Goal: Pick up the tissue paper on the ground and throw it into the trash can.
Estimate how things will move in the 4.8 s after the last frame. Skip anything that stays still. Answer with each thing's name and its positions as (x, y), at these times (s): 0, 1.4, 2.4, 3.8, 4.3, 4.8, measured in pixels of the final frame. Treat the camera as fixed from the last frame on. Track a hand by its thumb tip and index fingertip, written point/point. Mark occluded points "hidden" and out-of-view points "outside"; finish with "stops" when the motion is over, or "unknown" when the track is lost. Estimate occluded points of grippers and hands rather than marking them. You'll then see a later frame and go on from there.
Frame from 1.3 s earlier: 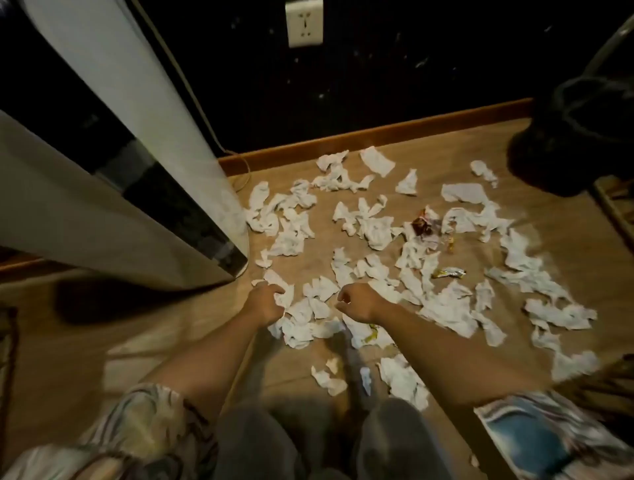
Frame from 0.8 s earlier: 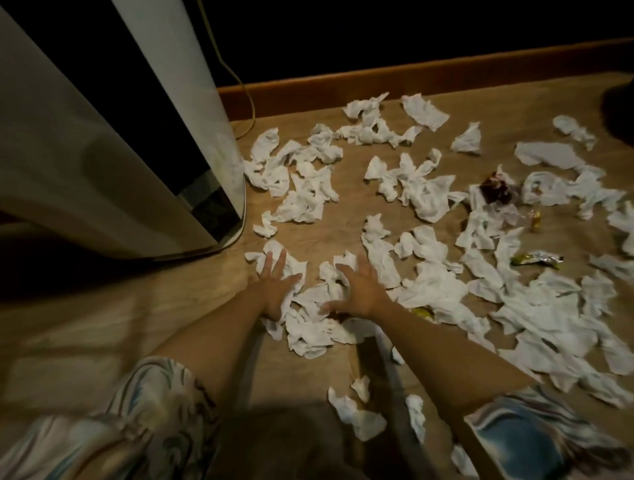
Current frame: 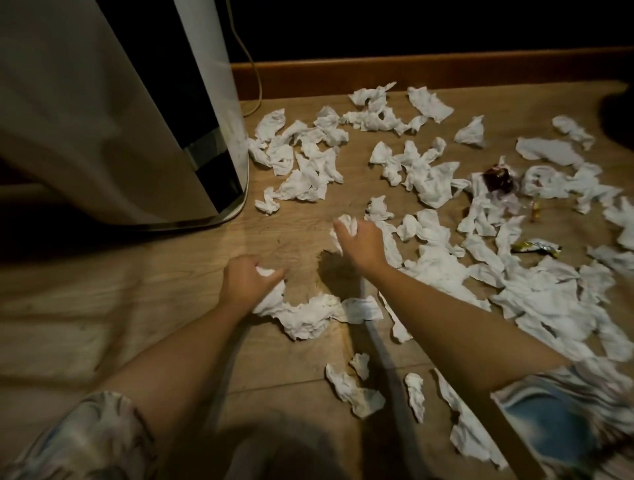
crumpled white tissue bunch: (269, 294) (322, 173) hidden outside outside outside
crumpled white tissue bunch: (343, 230) (419, 198) hidden outside outside outside
left hand: (288, 267)/(266, 276) (341, 180)/(325, 172) unknown
right hand: (337, 220)/(343, 240) (422, 170)/(432, 181) unknown

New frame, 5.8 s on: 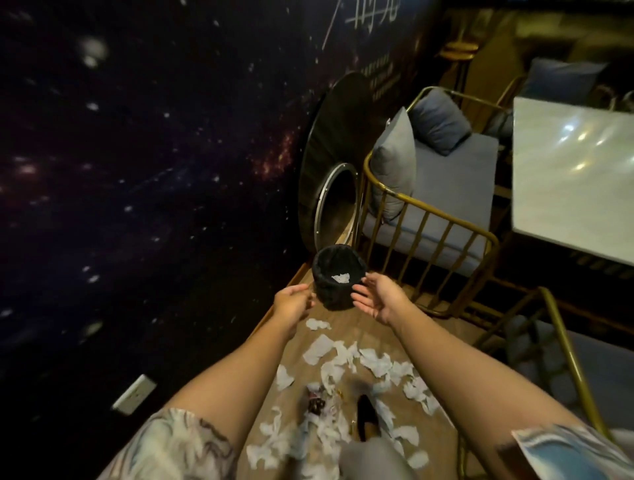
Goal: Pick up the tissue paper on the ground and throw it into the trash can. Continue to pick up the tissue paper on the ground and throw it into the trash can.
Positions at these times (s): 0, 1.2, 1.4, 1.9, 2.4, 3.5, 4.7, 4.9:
left hand: (309, 294)/(309, 287) outside outside outside outside outside outside outside
right hand: (365, 276)/(357, 280) outside outside outside outside outside outside outside

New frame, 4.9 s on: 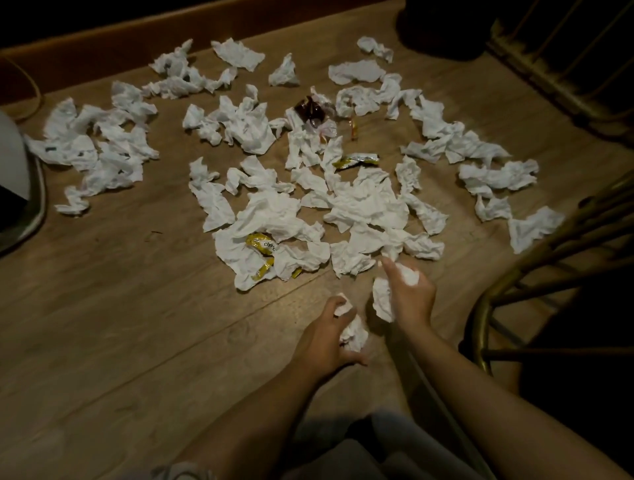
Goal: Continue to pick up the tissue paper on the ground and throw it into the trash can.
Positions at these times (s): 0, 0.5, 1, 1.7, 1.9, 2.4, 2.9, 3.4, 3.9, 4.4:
crumpled white tissue bunch: (351, 325) (304, 295) (285, 237) hidden hidden hidden hidden hidden outside outside
crumpled white tissue bunch: (390, 290) (368, 283) (343, 272) hidden hidden hidden hidden hidden outside outside
left hand: (372, 361)/(355, 310) (316, 295)/(314, 289) (300, 236)/(296, 232) unknown
right hand: (385, 259)/(392, 269) (360, 266)/(364, 258) (333, 263)/(339, 257) unknown

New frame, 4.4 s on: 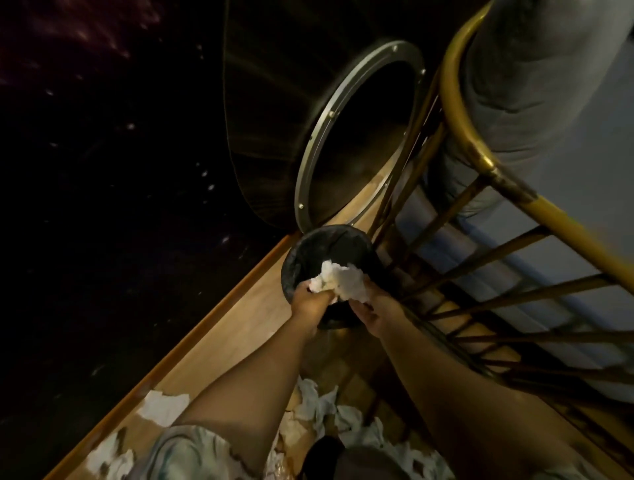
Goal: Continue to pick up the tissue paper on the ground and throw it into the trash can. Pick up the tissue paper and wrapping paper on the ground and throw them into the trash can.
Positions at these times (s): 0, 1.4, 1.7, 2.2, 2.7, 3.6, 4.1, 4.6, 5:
crumpled white tissue bunch: (321, 282) (321, 363) (321, 363) hidden hidden hidden hidden hidden hidden
crumpled white tissue bunch: (349, 283) (337, 365) (337, 365) hidden hidden hidden hidden hidden hidden
left hand: (337, 294)/(325, 284) outside outside outside outside outside outside outside outside
right hand: (361, 285)/(360, 283) outside outside outside outside outside outside outside outside

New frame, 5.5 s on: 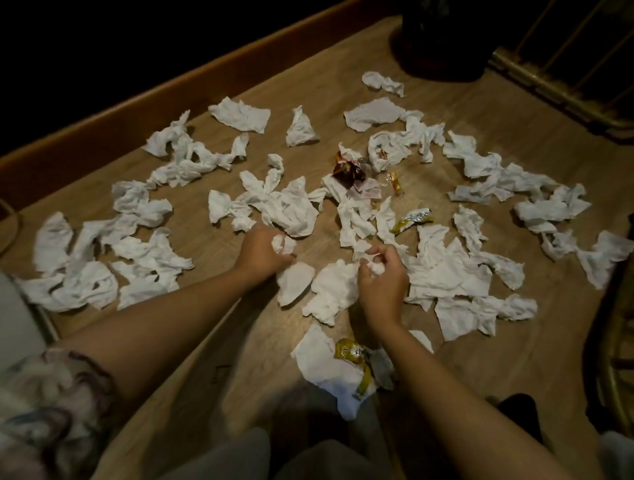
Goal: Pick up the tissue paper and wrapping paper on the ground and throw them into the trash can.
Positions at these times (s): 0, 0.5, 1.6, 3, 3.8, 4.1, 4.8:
crumpled white tissue bunch: (284, 246) (290, 286) (323, 317) (329, 188) outside outside hidden
crumpled white tissue bunch: (373, 264) (336, 282) (392, 309) (364, 145) outside outside hidden
yellow snack wrapper: (354, 355) (354, 355) (354, 355) (333, 190) outside outside outside
left hand: (296, 256)/(283, 251) (291, 295)/(298, 279) (324, 328)/(321, 312) (318, 184)/(315, 189) outside outside outside
right hand: (365, 265)/(366, 256) (329, 279)/(340, 283) (370, 310)/(382, 310) (353, 142)/(348, 138) outside outside outside

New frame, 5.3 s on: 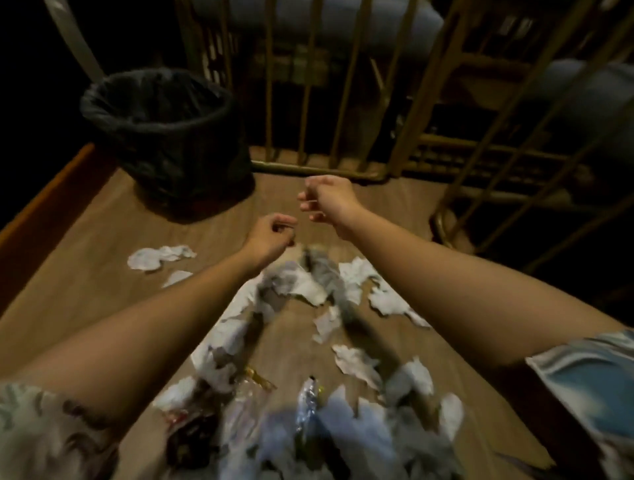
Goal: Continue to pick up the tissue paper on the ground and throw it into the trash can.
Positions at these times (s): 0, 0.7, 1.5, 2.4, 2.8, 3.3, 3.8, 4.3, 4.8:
crumpled white tissue bunch: (357, 364) (367, 374) (332, 337) (380, 415) (348, 375) (380, 355) (310, 322) (228, 211) (136, 92)
crumpled white tissue bunch: (414, 378) (420, 405) (421, 363) (416, 421) (412, 402) (411, 375) (368, 376) (288, 237) (205, 115)
left hand: (290, 233)/(293, 224) (386, 427)/(378, 380) (352, 329)/(342, 339) (383, 445)/(406, 406) (358, 385)/(357, 374) (392, 360)/(390, 345) (314, 331)/(323, 313) (243, 207)/(229, 195) (134, 112)/(109, 78)
right hand: (307, 185)/(301, 183) (404, 407)/(428, 396) (444, 347)/(430, 353) (396, 450)/(417, 420) (416, 407)/(414, 392) (412, 364)/(422, 351) (364, 380)/(366, 366) (268, 229)/(282, 263) (173, 79)/(177, 87)

